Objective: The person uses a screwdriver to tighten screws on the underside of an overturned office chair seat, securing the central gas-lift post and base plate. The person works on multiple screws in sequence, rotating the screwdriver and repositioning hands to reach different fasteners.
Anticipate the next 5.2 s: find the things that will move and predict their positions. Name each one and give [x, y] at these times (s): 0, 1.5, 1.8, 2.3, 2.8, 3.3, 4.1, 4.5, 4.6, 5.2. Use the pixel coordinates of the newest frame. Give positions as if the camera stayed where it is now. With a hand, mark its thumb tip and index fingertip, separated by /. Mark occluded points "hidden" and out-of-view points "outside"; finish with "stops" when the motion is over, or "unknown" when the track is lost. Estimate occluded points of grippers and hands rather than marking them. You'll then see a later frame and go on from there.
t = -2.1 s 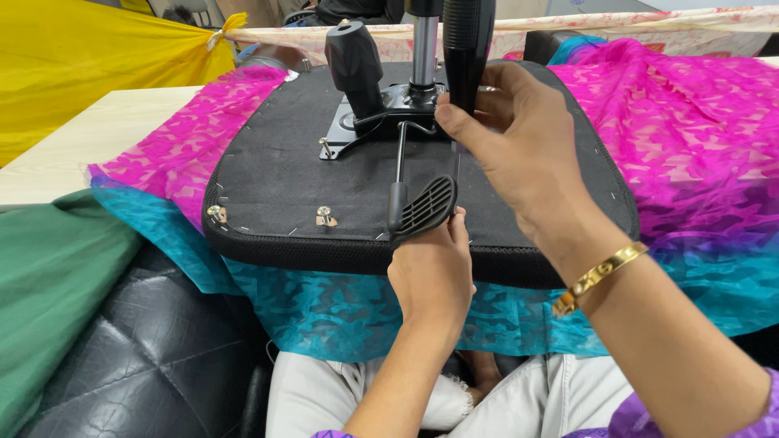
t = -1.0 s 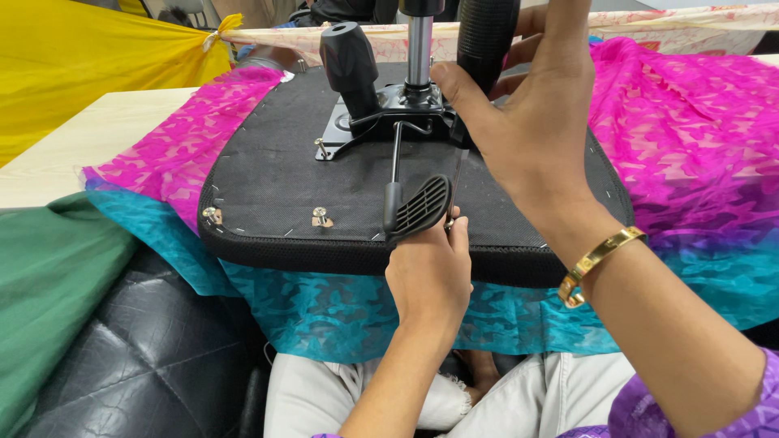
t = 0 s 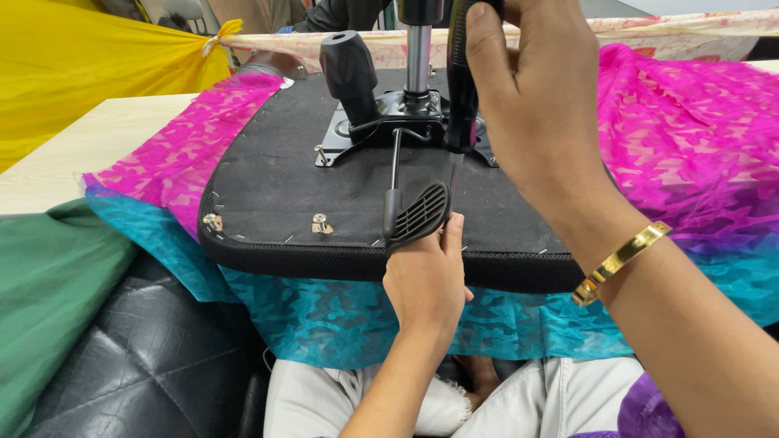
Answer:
black-handled screwdriver: [463, 92] [444, 117] [427, 117] [442, 118] [461, 105] [441, 106] [450, 103] [457, 103] [461, 110] [458, 101]
left hand: [457, 214]/[454, 238] [456, 220]/[455, 230] [453, 221]/[454, 227] [456, 220]/[455, 241] [459, 223]/[455, 252] [455, 221]/[453, 247] [486, 133]/[433, 111] [478, 136]/[445, 120] [471, 142]/[452, 122] [478, 128]/[452, 114]
right hand: [475, 5]/outside [434, 39]/[452, 5] [412, 43]/[428, 19] [434, 36]/[456, 17] [447, 39]/[473, 22] [443, 49]/[452, 16] [437, 44]/[439, 15] [442, 51]/[460, 27] [433, 45]/[473, 20] [453, 50]/outside

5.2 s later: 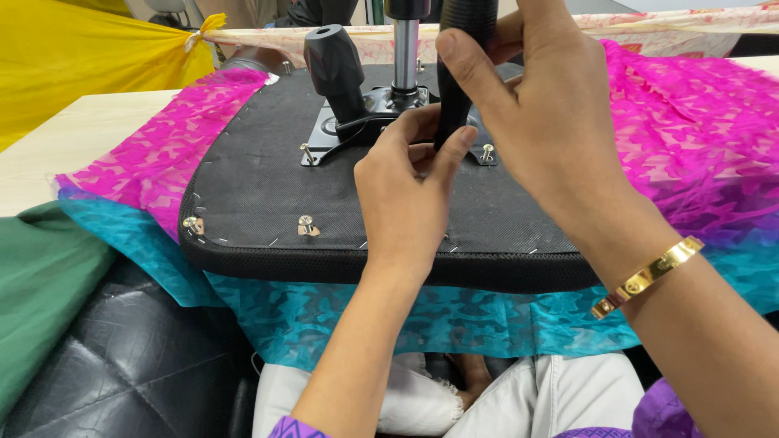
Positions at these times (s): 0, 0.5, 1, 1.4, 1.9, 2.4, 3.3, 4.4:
black-handled screwdriver: [454, 100] [454, 105] [457, 95] [453, 102] [451, 111] [444, 101] [452, 116] [441, 107]
left hand: [475, 128]/[447, 113] [458, 140]/[461, 118] [461, 140]/[453, 123] [448, 136]/[461, 123] [469, 142]/[447, 121] [448, 137]/[450, 114] [463, 146]/[443, 124] [450, 145]/[446, 119]
right hand: [449, 47]/outside [435, 36]/outside [437, 28]/outside [458, 58]/outside [425, 56]/[469, 6] [442, 49]/outside [434, 57]/outside [446, 60]/outside

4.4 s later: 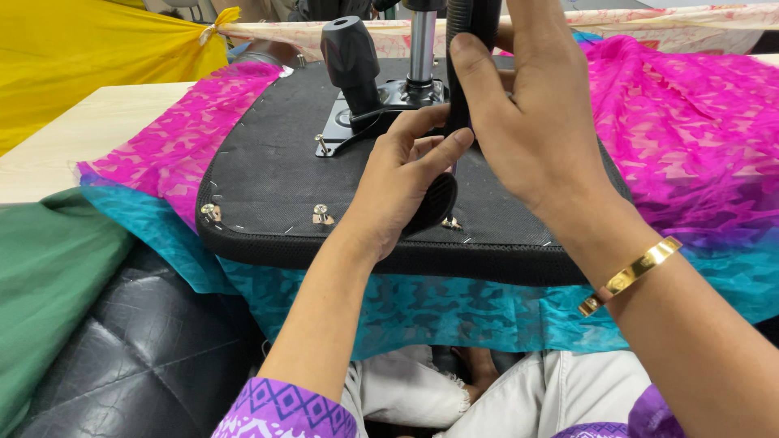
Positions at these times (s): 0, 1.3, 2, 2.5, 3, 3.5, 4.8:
black-handled screwdriver: [459, 97] [465, 91] [474, 86] [472, 98] [460, 97] [473, 84] [468, 100]
left hand: [467, 135]/[462, 110] [488, 140]/[478, 127] [486, 133]/[468, 116] [485, 133]/[474, 131] [479, 132]/[460, 115] [475, 127]/[483, 136] [474, 131]/[468, 129]
right hand: [467, 49]/outside [442, 24]/outside [476, 21]/outside [451, 28]/[489, 3] [436, 38]/[467, 12] [476, 27]/outside [454, 34]/outside

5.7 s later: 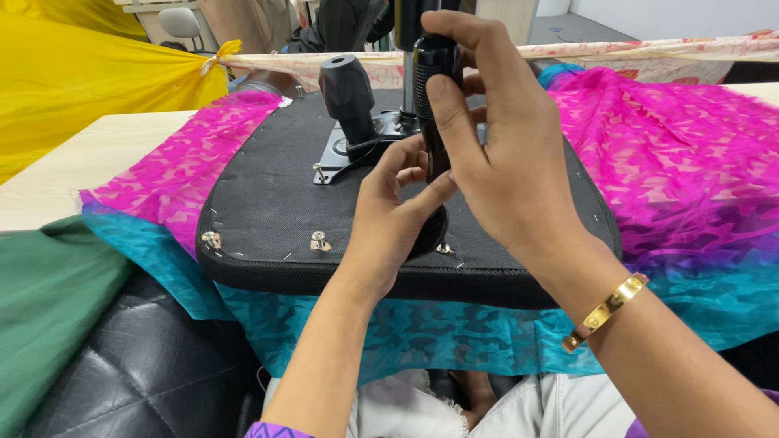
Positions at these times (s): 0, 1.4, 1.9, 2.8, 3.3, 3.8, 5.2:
black-handled screwdriver: [435, 134] [455, 141] [455, 118] [456, 147] [457, 138] [465, 136] [438, 128]
left hand: [461, 177]/[449, 145] [459, 165]/[451, 157] [463, 170]/[445, 138] [468, 174]/[448, 152] [471, 175]/[447, 150] [469, 173]/[457, 153] [458, 160]/[457, 161]
right hand: [434, 90]/[438, 27] [437, 108]/[476, 84] [438, 134]/[455, 85] [431, 102]/[471, 30] [432, 84]/[467, 31] [441, 77]/[492, 29] [425, 78]/[440, 21]

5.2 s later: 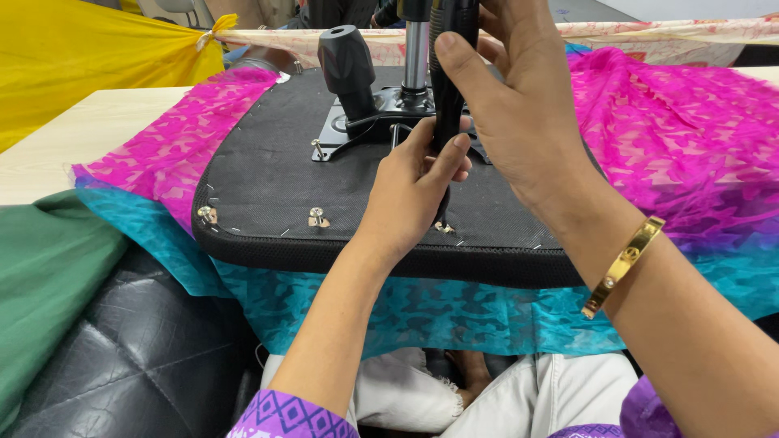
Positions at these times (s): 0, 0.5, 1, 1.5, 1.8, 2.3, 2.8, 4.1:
black-handled screwdriver: [448, 100] [460, 107] [469, 101] [472, 110] [471, 99] [468, 107] [471, 95] [464, 106]
left hand: [468, 135]/[466, 137] [472, 142]/[468, 142] [479, 139]/[475, 136] [488, 145]/[462, 129] [482, 137]/[478, 153] [488, 138]/[472, 143] [483, 134]/[482, 141] [473, 143]/[470, 135]
right hand: [437, 43]/outside [447, 55]/outside [463, 42]/outside [453, 41]/outside [473, 34]/outside [450, 37]/outside [468, 27]/outside [459, 26]/outside

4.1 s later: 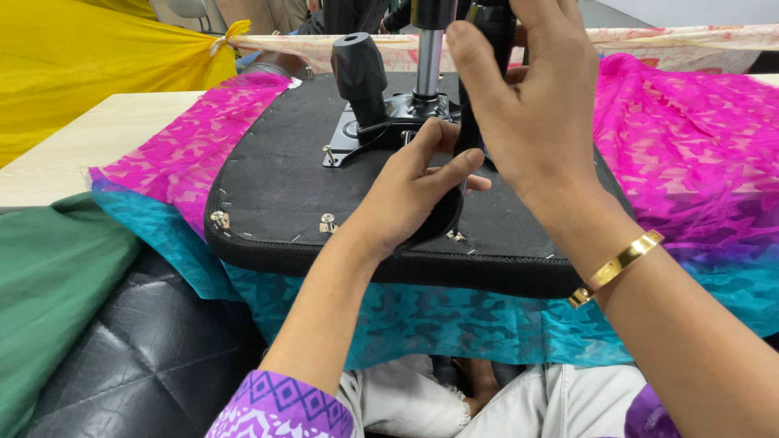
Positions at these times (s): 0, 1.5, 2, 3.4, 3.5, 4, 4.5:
black-handled screwdriver: [470, 117] [466, 113] [454, 112] [455, 113] [458, 113] [452, 105] [450, 113]
left hand: [478, 153]/[475, 145] [467, 149]/[470, 121] [415, 151]/[434, 153] [479, 141]/[468, 142] [479, 139]/[478, 147] [468, 134]/[484, 140] [471, 151]/[472, 137]
right hand: [465, 39]/outside [485, 58]/[470, 14] [432, 63]/[441, 2] [439, 60]/[450, 18] [432, 51]/[451, 7] [454, 49]/[451, 17] [431, 54]/[433, 9]

